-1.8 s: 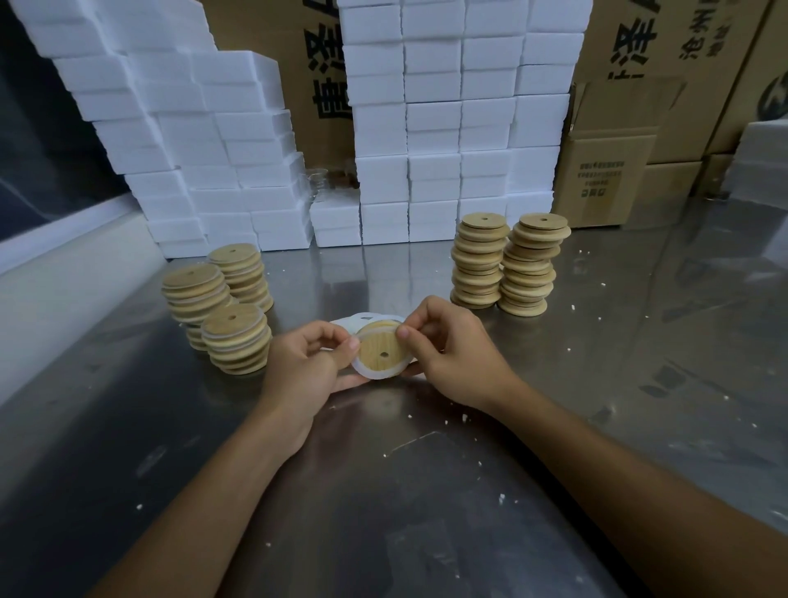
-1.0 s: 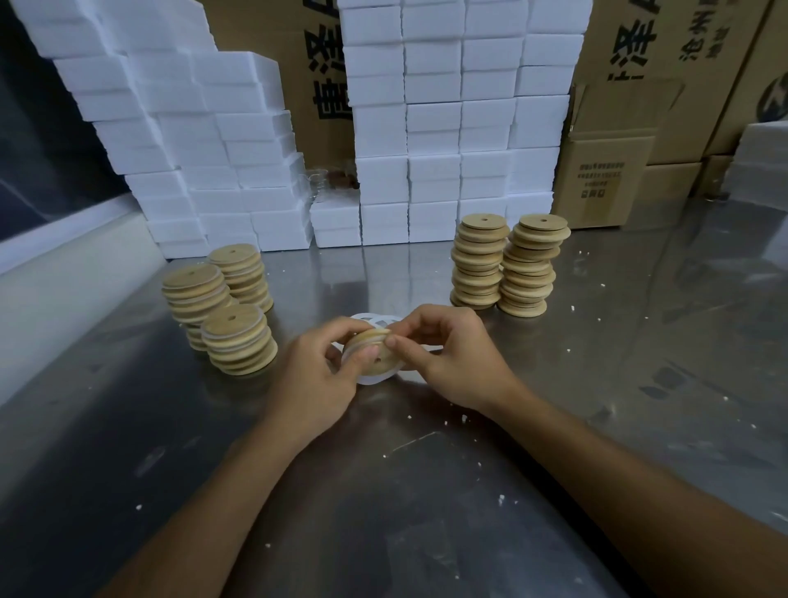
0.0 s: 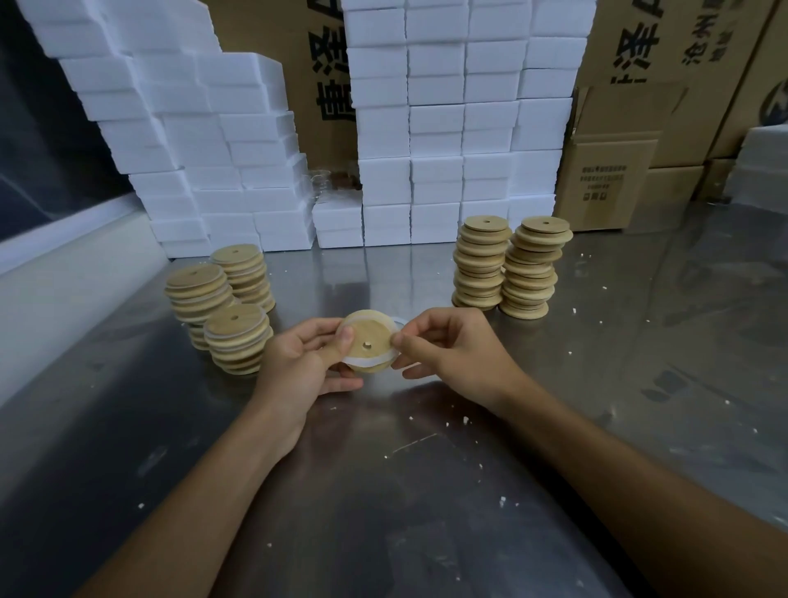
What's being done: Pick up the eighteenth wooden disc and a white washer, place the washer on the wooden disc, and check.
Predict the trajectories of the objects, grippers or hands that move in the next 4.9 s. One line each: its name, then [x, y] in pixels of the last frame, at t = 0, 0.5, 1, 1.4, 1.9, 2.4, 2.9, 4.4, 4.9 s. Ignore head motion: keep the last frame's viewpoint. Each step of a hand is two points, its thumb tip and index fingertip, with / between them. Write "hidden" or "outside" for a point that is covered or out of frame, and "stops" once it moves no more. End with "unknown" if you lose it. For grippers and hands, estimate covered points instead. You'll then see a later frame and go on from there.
wooden disc with center hole: [368, 342] [368, 344] [377, 347] [372, 348] [376, 337] [370, 359] [365, 357] [352, 347] [383, 359]
white ring washer: [368, 342] [368, 345] [377, 354] [372, 352] [376, 339] [370, 359] [365, 358] [353, 347] [383, 360]
left hand: [351, 331]/[354, 327] [362, 333]/[363, 310] [365, 341]/[369, 328] [359, 339]/[359, 327] [367, 334]/[353, 332] [389, 351]/[387, 320] [381, 350]/[391, 325] [357, 338]/[354, 313] [374, 349]/[374, 333]
right hand: [397, 339]/[400, 346] [398, 343]/[405, 347] [413, 365]/[415, 358] [405, 354]/[407, 356] [408, 338]/[407, 343] [394, 336]/[393, 336] [401, 335]/[401, 340] [388, 355]/[385, 362] [391, 337]/[393, 334]

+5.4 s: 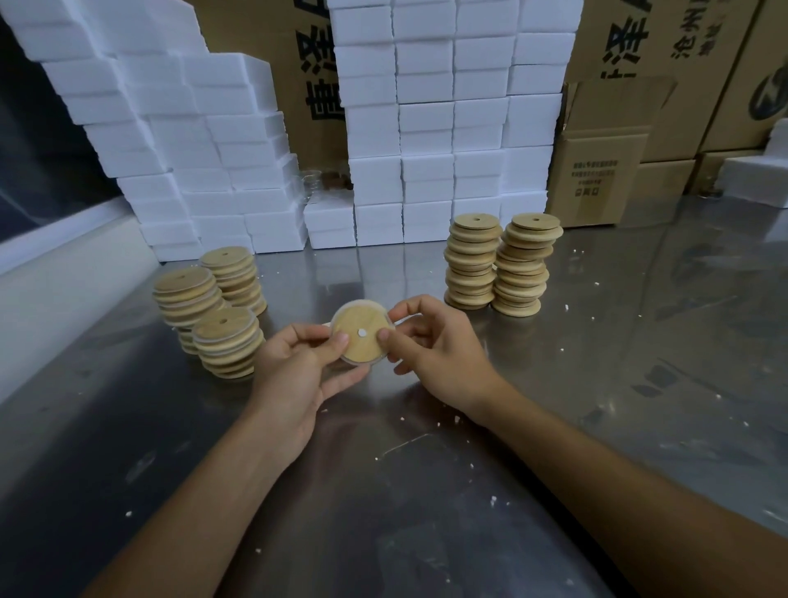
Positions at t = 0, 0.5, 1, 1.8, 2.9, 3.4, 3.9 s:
wooden disc with center hole: [362, 332] [364, 314] [364, 315] [231, 310] stops
white ring washer: [362, 332] [364, 314] [364, 315] [231, 314] stops
wooden disc with center hole: [533, 223] [533, 223] [533, 223] [533, 223] [532, 223] [578, 239] [557, 264]
left hand: [345, 336]/[334, 335] [350, 338]/[347, 340] [348, 328]/[334, 332] [207, 309]/[188, 321] [352, 357]/[348, 352] [355, 364]/[347, 357] [345, 355]/[347, 361]
right hand: [383, 330]/[389, 322] [381, 323]/[392, 322] [386, 319]/[393, 322] [432, 290]/[432, 297] [525, 247]/[546, 217] [569, 241]/[584, 239] [544, 267]/[565, 261]

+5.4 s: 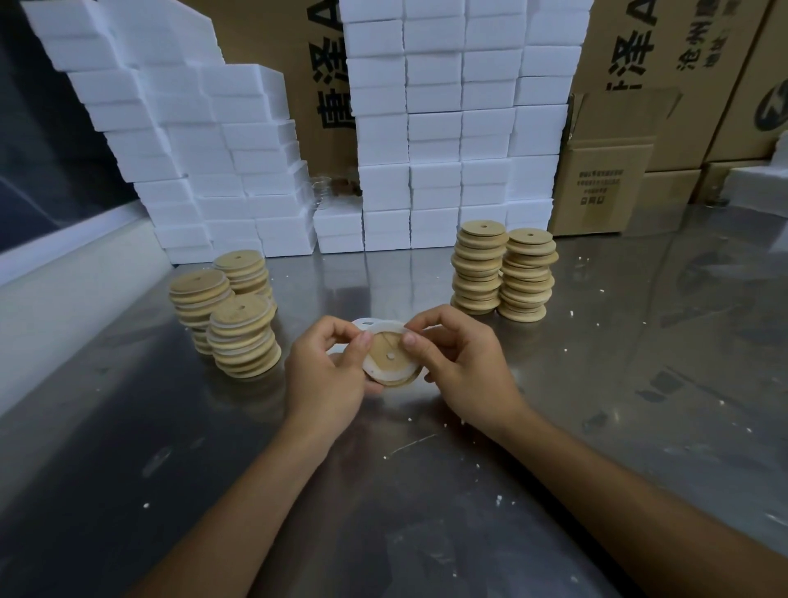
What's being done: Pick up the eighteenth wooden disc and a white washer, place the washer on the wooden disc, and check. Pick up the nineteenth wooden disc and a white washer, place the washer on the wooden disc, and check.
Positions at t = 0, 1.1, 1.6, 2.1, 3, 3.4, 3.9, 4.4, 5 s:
left hand: [365, 332]/[367, 340] [366, 346]/[364, 353] [361, 353]/[360, 359] [366, 360]/[367, 339] [378, 355]/[375, 333] [378, 351]/[369, 333] [405, 353]/[408, 327] [402, 344]/[412, 333] [385, 352]/[397, 331]
right hand: [405, 337]/[408, 336] [414, 348]/[417, 353] [418, 356]/[417, 358] [417, 350]/[420, 351] [411, 347]/[407, 342] [415, 347]/[415, 347] [405, 349]/[408, 343] [415, 339]/[411, 332] [408, 348]/[410, 348]

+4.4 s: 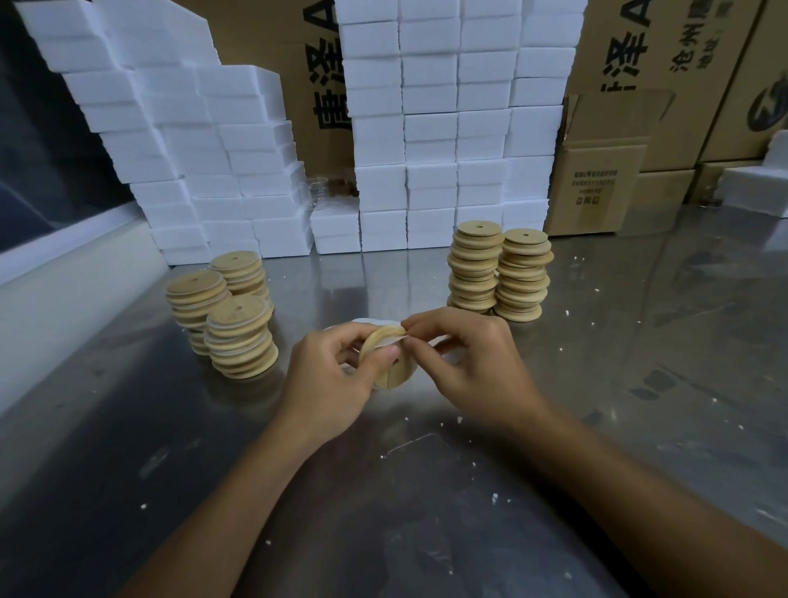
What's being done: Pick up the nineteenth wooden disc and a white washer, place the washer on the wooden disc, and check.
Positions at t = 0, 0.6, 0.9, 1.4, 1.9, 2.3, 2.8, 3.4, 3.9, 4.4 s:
wooden disc with center hole: [388, 356] [379, 353] [381, 350] [381, 356] [382, 354] [384, 353] [387, 354] [381, 346] [398, 348] [413, 344]
white ring washer: [388, 356] [379, 353] [381, 347] [382, 354] [383, 352] [387, 352] [390, 353] [383, 345] [398, 347] [412, 343]
left hand: [399, 344]/[408, 332] [382, 352]/[393, 331] [379, 345]/[383, 325] [370, 347]/[378, 327] [369, 339]/[376, 329] [371, 338]/[379, 333] [370, 341]/[385, 339] [366, 335]/[378, 336] [383, 344]/[381, 322] [388, 348]/[385, 353]
right hand: [411, 339]/[407, 332] [404, 348]/[407, 347] [408, 342]/[410, 344] [413, 360]/[417, 358] [407, 351]/[415, 351] [407, 356]/[414, 355] [411, 354]/[415, 359] [408, 354]/[413, 358] [418, 332]/[421, 335] [428, 316]/[430, 321]

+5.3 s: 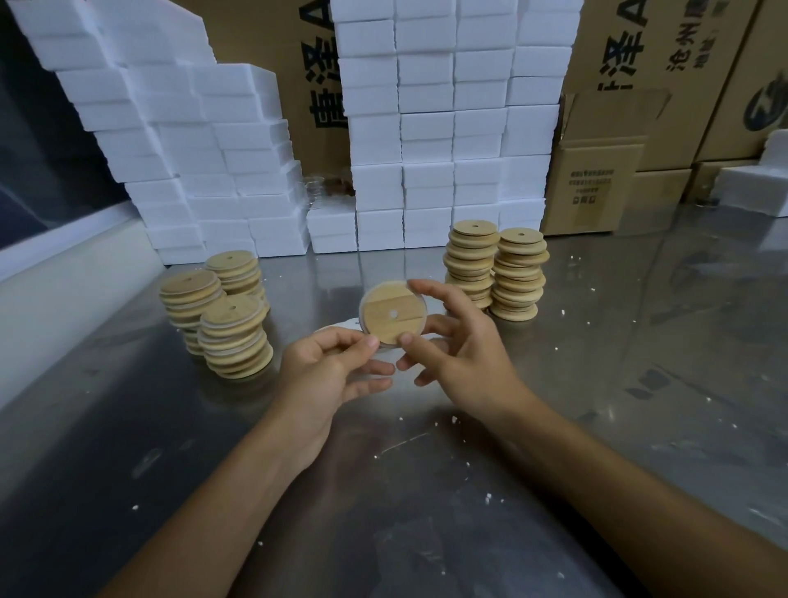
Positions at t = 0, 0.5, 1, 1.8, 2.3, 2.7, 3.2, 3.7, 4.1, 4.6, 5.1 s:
wooden disc with center hole: [393, 313] [377, 353] [385, 347] [372, 320] [231, 303] stops
white ring washer: [393, 313] [378, 353] [385, 347] [371, 322] [231, 307] stops
wooden disc with center hole: [522, 237] [522, 237] [522, 237] [522, 237] [522, 237] [522, 237] [522, 237] [518, 236] [555, 243] [567, 256] [538, 266]
white ring washer: hidden hidden hidden hidden hidden hidden hidden hidden [343, 351] [327, 329] [331, 348]
left hand: [374, 341]/[378, 342] [367, 338]/[352, 340] [356, 338]/[355, 343] [395, 344]/[366, 300] [262, 309]/[208, 302] [262, 313]/[200, 299] [315, 330]/[283, 308] [351, 364]/[346, 339] [344, 358]/[342, 351] [339, 357]/[337, 359] [333, 340]/[334, 341]
right hand: [401, 336]/[408, 286] [393, 374]/[394, 331] [395, 344]/[402, 326] [398, 332]/[395, 299] [414, 325]/[407, 330] [457, 306]/[453, 307] [509, 261]/[566, 238] [504, 252]/[528, 231] [557, 255]/[568, 242] [566, 262]/[581, 254] [526, 274]/[546, 260]

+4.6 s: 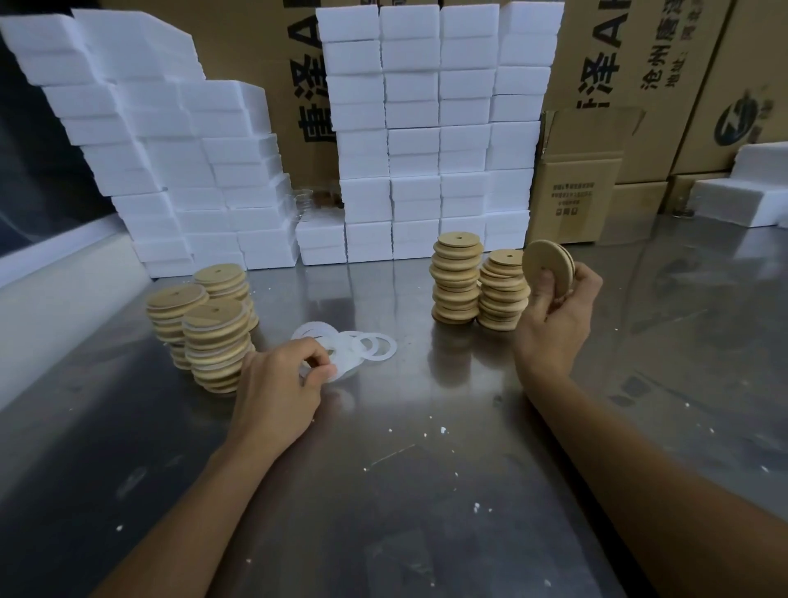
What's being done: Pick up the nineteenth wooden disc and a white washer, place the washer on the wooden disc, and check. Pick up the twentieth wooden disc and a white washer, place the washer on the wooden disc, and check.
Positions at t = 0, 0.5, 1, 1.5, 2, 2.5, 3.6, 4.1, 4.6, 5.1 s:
wooden disc with center hole: [548, 269] [520, 279] [391, 320] [389, 327] [389, 331] [395, 333] [380, 355] [374, 359] [365, 368] [364, 373]
white ring washer: [316, 342] [320, 361] [331, 357] [346, 361] [352, 367] [327, 330] [369, 372] [370, 361] [365, 369] [364, 376]
left hand: [329, 370]/[326, 371] [322, 352]/[323, 354] [332, 339]/[328, 355] [346, 353]/[350, 362] [342, 351]/[354, 352] [302, 329]/[308, 330] [355, 347]/[355, 350] [360, 344]/[352, 337] [354, 344]/[357, 345] [356, 350]/[357, 352]
right hand: [548, 273]/[562, 266] [510, 286]/[529, 272] [392, 314]/[385, 318] [390, 316]/[375, 320] [391, 319]/[375, 319] [394, 322]/[388, 328] [387, 338]/[378, 346] [387, 339]/[385, 344] [376, 350]/[382, 354] [379, 354]/[381, 356]

